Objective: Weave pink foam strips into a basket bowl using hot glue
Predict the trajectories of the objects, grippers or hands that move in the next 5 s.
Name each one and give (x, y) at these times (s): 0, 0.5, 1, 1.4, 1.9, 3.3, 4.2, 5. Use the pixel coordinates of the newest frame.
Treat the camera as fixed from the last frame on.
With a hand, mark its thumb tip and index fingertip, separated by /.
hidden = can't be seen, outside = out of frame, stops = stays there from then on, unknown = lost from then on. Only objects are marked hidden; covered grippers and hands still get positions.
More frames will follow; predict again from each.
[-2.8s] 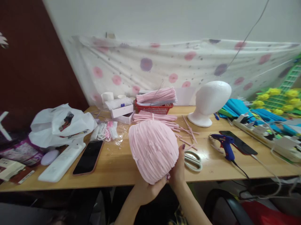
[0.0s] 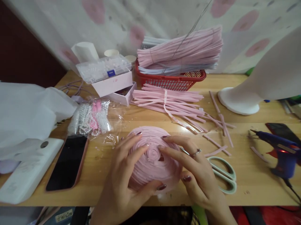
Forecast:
pink woven foam bowl: (152, 159) (154, 158) (153, 158) (153, 158) (153, 158) (155, 162) (151, 166) (152, 165)
left hand: (155, 176)/(146, 145) (165, 182)/(158, 148) (166, 182)/(159, 150) (161, 179)/(155, 153) (165, 178)/(157, 152) (163, 178)/(160, 149) (151, 157)/(152, 134) (149, 157)/(156, 135)
right hand: (181, 178)/(159, 149) (168, 167)/(161, 149) (169, 169)/(163, 154) (169, 169)/(163, 153) (168, 167)/(162, 153) (173, 162)/(160, 155) (184, 167)/(190, 163) (179, 172)/(177, 164)

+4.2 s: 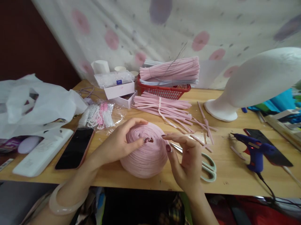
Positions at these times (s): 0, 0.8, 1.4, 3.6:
left hand: (145, 140)/(147, 124) (143, 141)/(150, 125) (144, 141)/(151, 134) (141, 141)/(151, 136)
right hand: (169, 148)/(171, 141) (165, 152)/(162, 140) (164, 146)/(153, 140) (184, 148)/(180, 148)

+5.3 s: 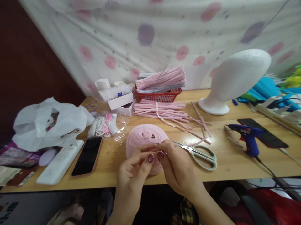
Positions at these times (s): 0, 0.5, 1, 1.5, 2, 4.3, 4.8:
pale green scissors: (198, 154) (198, 154) (198, 154) (198, 154) (198, 154) (207, 156) (202, 157)
short pink foam strip: hidden hidden hidden hidden (195, 119) (169, 151) (180, 140)
right hand: (162, 153)/(158, 156) (179, 146)/(176, 155) (214, 114)/(213, 113) (194, 115)/(194, 112) (194, 120)/(193, 124) (210, 162)/(210, 160) unknown

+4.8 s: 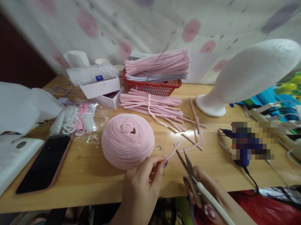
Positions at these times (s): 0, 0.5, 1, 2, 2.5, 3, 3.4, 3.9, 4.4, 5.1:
pale green scissors: (194, 174) (188, 182) (188, 178) (189, 172) (186, 153) stops
short pink foam strip: (172, 153) (181, 160) (180, 159) (169, 160) (155, 167) (150, 171) (152, 175) (163, 168) (150, 154) (136, 140)
left hand: (158, 165)/(165, 163) (169, 165)/(173, 165) (166, 165)/(170, 166) (158, 165)/(162, 164) (145, 172)/(148, 173) (149, 177)/(154, 173) (148, 175)/(153, 175) (146, 170)/(158, 168) (152, 166)/(155, 169) (129, 136)/(132, 139)

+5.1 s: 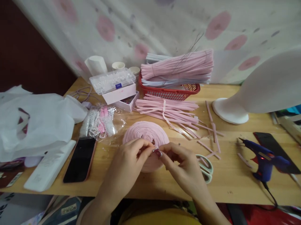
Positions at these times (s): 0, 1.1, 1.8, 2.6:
short pink foam strip: (156, 151) (154, 143) (154, 140) hidden
left hand: (149, 147)/(152, 150) (144, 151)/(151, 144) (144, 153)/(151, 144) (144, 153)/(150, 146)
right hand: (159, 151)/(157, 156) (158, 143)/(164, 145) (157, 140)/(156, 139) (164, 149)/(155, 141)

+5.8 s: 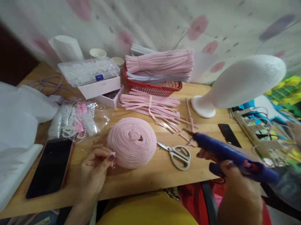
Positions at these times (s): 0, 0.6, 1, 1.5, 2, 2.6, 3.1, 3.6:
blue hot glue gun: (233, 159) (175, 151) (172, 150) (170, 150) (173, 154) (182, 154) (202, 140) (200, 138)
short pink foam strip: (113, 155) (98, 157) (98, 157) (99, 157) (98, 157) (103, 153) (117, 127) (134, 98)
left hand: (114, 156)/(107, 158) (97, 156)/(94, 161) (98, 156)/(94, 162) (98, 156)/(95, 162) (98, 157)/(94, 163) (104, 154)/(99, 154) unknown
right hand: (217, 154)/(206, 159) (162, 156)/(175, 156) (159, 156)/(173, 157) (157, 157)/(169, 157) (159, 158)/(174, 160) (175, 161)/(178, 162) (194, 135)/(183, 144) (193, 134)/(182, 142)

